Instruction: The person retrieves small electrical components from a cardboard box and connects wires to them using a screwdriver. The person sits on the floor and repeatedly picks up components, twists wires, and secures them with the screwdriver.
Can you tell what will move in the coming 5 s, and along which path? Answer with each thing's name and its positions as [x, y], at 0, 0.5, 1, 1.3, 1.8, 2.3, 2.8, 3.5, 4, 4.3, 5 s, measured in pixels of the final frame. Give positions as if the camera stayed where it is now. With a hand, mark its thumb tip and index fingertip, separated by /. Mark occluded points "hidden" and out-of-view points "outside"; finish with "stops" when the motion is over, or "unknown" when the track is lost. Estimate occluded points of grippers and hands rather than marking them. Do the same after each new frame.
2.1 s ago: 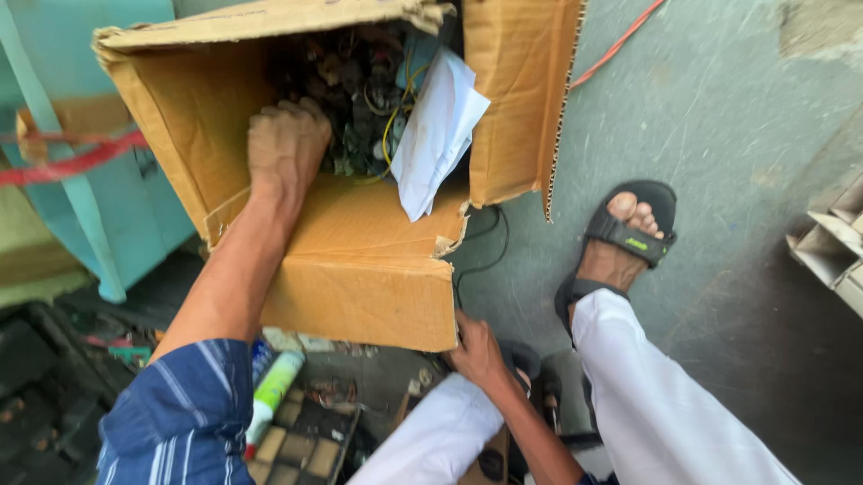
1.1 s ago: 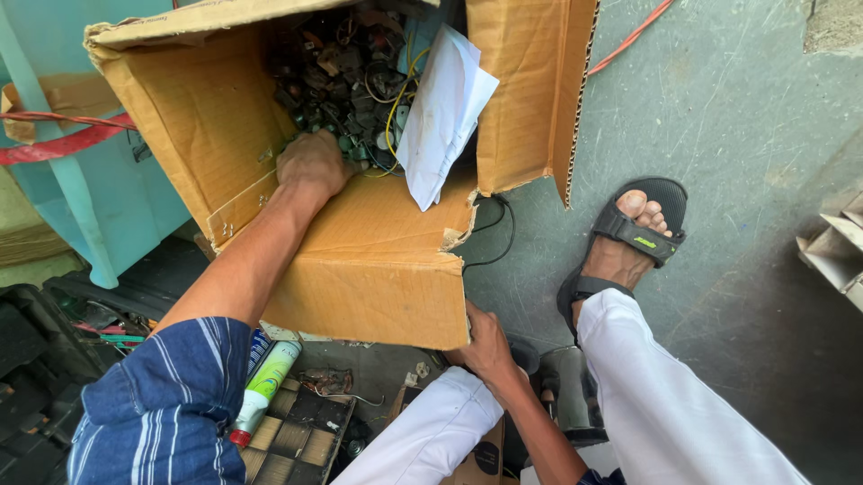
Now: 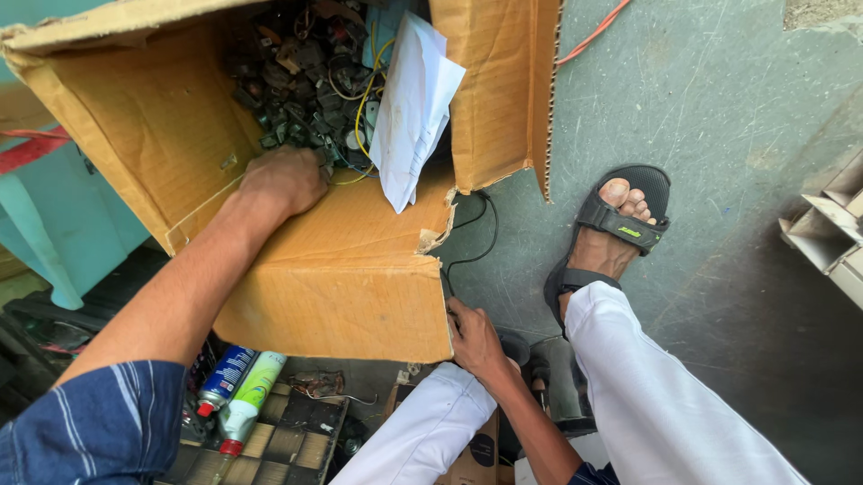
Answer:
small black and metal switch component: hidden hidden hidden hidden hidden [268, 183] hidden hidden [380, 309] [384, 293] [382, 325]
small beige and metal switch component: hidden hidden hidden hidden hidden hidden hidden [362, 329] [385, 335] stops
black test lead wire: [492, 240] [496, 240] [494, 240] [496, 239] [497, 240] [495, 221] [408, 301] [399, 326] stops
black test lead wire: hidden hidden hidden hidden hidden hidden [396, 329] [397, 342] [396, 346] [398, 344] [408, 354]
left hand: [324, 173]/[310, 177] [317, 175]/[314, 158] [315, 174]/[305, 152] [326, 170]/[319, 159] [320, 174]/[307, 160] [245, 215]/[227, 157] [364, 370]/[351, 368] [386, 326]/[361, 319] [382, 325]/[364, 312] [368, 314]/[380, 297] [377, 376]/[403, 349]
right hand: [443, 311]/[445, 314] [442, 317]/[440, 304] [444, 314]/[448, 317] [446, 315]/[448, 317] [448, 315]/[444, 303] [440, 322]/[439, 313] [412, 325]/[421, 323] [414, 345]/[428, 344] stops

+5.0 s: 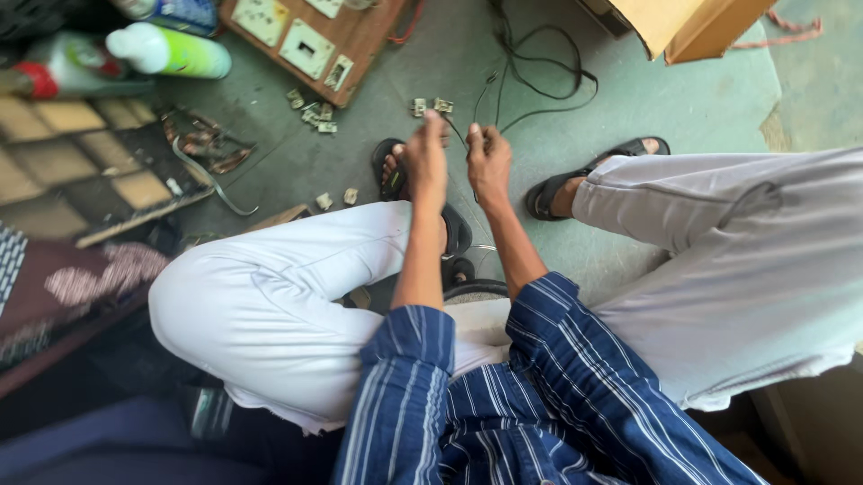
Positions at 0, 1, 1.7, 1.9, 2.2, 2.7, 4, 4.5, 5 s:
black test lead wire: [481, 97] [436, 135] [436, 118] [437, 117] [433, 117] [433, 122] stops
black test lead wire: [456, 131] [393, 127] [407, 132] [407, 129] [408, 130] [413, 131] stops
left hand: [427, 116]/[446, 130] [404, 140]/[409, 133] [415, 145]/[421, 138] [415, 143]/[422, 138] [414, 143]/[421, 137] [419, 143]/[427, 138] [416, 140]/[424, 138] [417, 141]/[424, 140] [418, 147]/[427, 145]
right hand: [473, 126]/[471, 142] [456, 138]/[455, 137] [448, 118]/[450, 121] [448, 118]/[452, 121] [446, 119]/[449, 121] [445, 124]/[448, 126] [444, 132]/[446, 133] stops

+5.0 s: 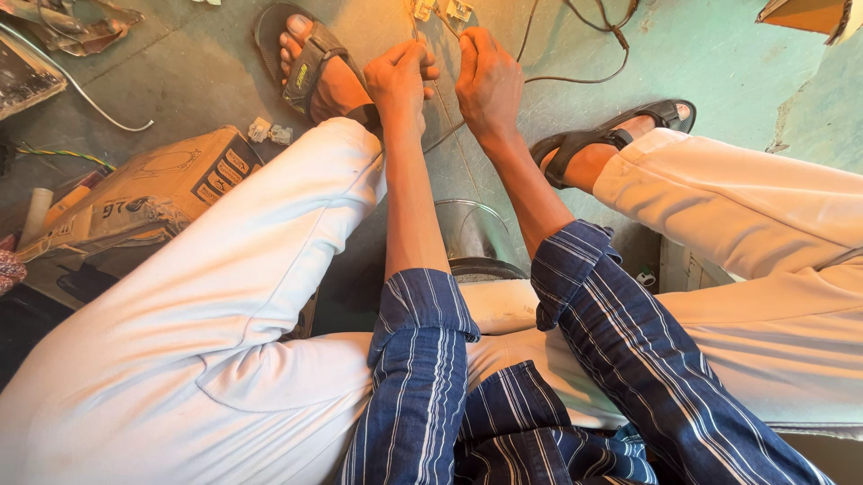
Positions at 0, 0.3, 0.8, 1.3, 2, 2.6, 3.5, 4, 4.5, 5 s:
black test lead wire: [450, 27] [450, 28] [448, 30] [449, 30] [450, 31] [490, 18] [483, 22] [489, 11] [496, 16] [486, 17]
black test lead wire: [415, 30] [415, 31] [415, 33] [415, 34] [416, 34] [436, 32] [459, 52] [456, 52] [451, 49] [433, 26]
left hand: [418, 49]/[429, 47] [418, 50]/[428, 47] [421, 48]/[428, 49] [420, 51]/[428, 48] [421, 53]/[428, 49] [440, 55]/[449, 54] [462, 73]/[468, 71] [461, 73]/[470, 78] [455, 69]/[463, 75] [436, 44]/[441, 63]
right hand: [469, 36]/[466, 42] [467, 37]/[466, 42] [465, 41]/[465, 40] [467, 40]/[466, 39] [468, 41]/[467, 40] [509, 32]/[506, 36] [502, 33]/[501, 35] [507, 22]/[510, 20] [512, 25]/[515, 23] [505, 28]/[507, 29]

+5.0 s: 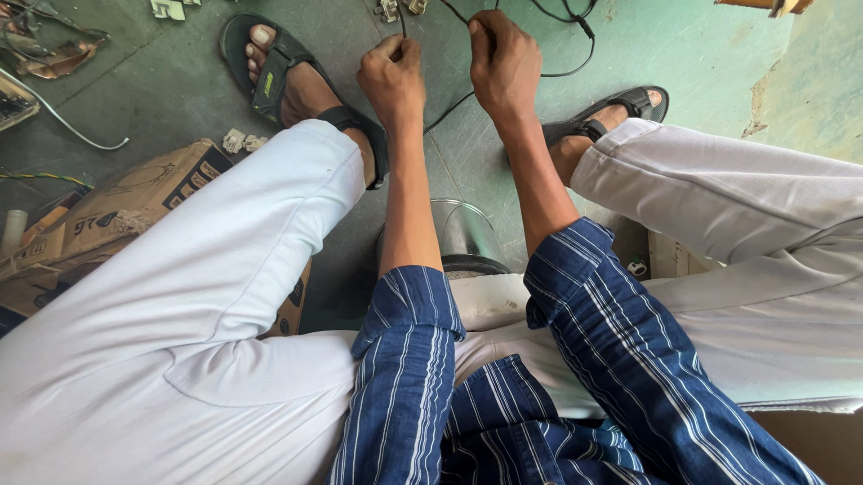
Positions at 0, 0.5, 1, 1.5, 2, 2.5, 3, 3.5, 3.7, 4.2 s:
black test lead wire: [456, 12] [455, 18] [461, 19] [455, 20] [455, 21] [454, 23] [457, 24] [465, 23] [464, 24] [572, 88]
black test lead wire: [403, 24] [410, 32] [420, 41] stops
left hand: [408, 43]/[414, 61] [416, 51]/[419, 69] [429, 60]/[431, 79] [431, 64]/[434, 86] stops

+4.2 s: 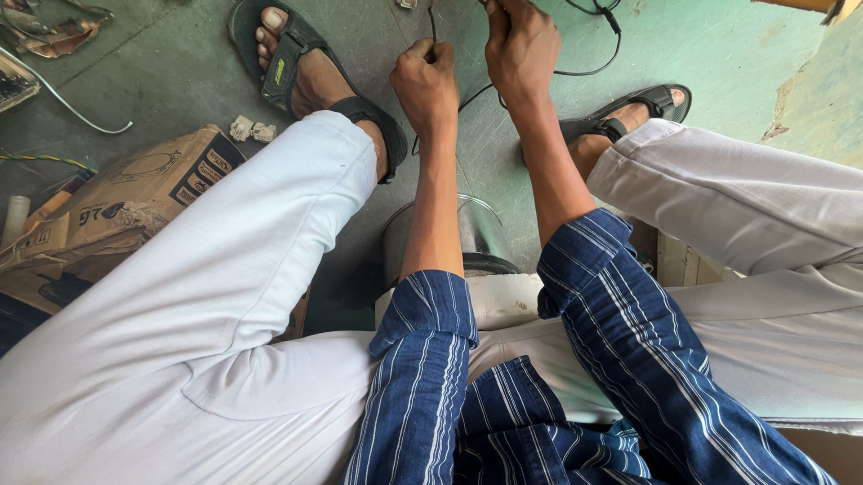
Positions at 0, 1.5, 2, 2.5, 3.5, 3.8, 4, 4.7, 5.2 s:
small black and metal switch component: [406, 3] [406, 3] [406, 3] [406, 3] [406, 3] [406, 3] [406, 3] outside outside
black test lead wire: [587, 73] [587, 73] [584, 74] [583, 75] [579, 74] outside outside outside outside
black test lead wire: [433, 23] [428, 23] [424, 25] [425, 25] [421, 26] outside outside outside outside
left hand: [438, 46]/[443, 70] [436, 46]/[440, 70] [434, 47]/[438, 73] [434, 46]/[438, 70] [429, 46]/[434, 67] [476, 6]/outside [507, 6]/outside outside outside
right hand: [494, 4]/[496, 7] [489, 4]/[493, 11] [487, 5]/[491, 20] [490, 7]/[497, 26] [510, 2]/[517, 27] outside/[496, 1] outside outside outside

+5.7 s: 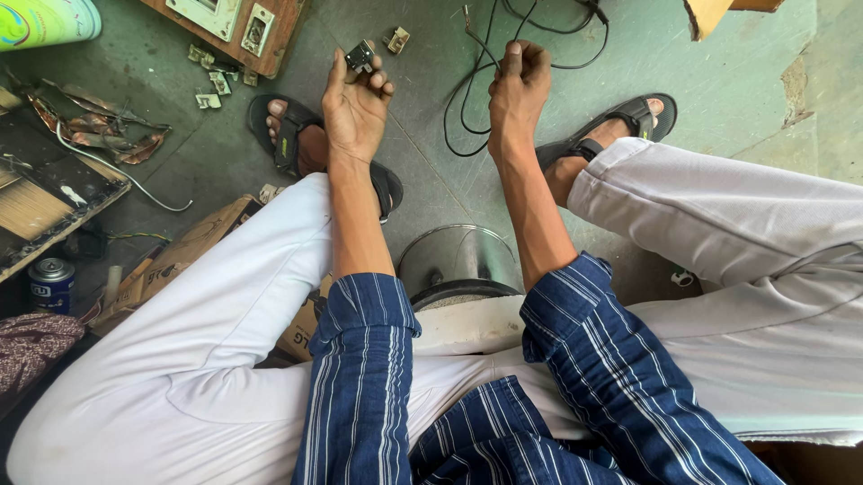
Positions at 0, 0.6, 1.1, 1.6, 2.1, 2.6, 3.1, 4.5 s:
small black and metal switch component: [359, 55] [225, 60] hidden hidden hidden hidden hidden hidden
black test lead wire: [523, 22] [526, 23] [547, 27] [622, 70] [655, 34] [604, 58] [648, 21] [647, 26]
black test lead wire: [483, 46] [482, 47] [499, 55] hidden hidden hidden hidden hidden
left hand: [333, 59]/[365, 52] [239, 96]/[258, 70] [427, 62]/[415, 30] [729, 37]/[721, 39] outside outside outside outside
right hand: [514, 46]/[511, 49] [514, 49]/[510, 52] [536, 50]/[527, 56] [559, 58]/[550, 62] [570, 17]/[559, 24] [519, 86]/[521, 69] [593, 24]/[585, 22] [609, 23]/[595, 29]

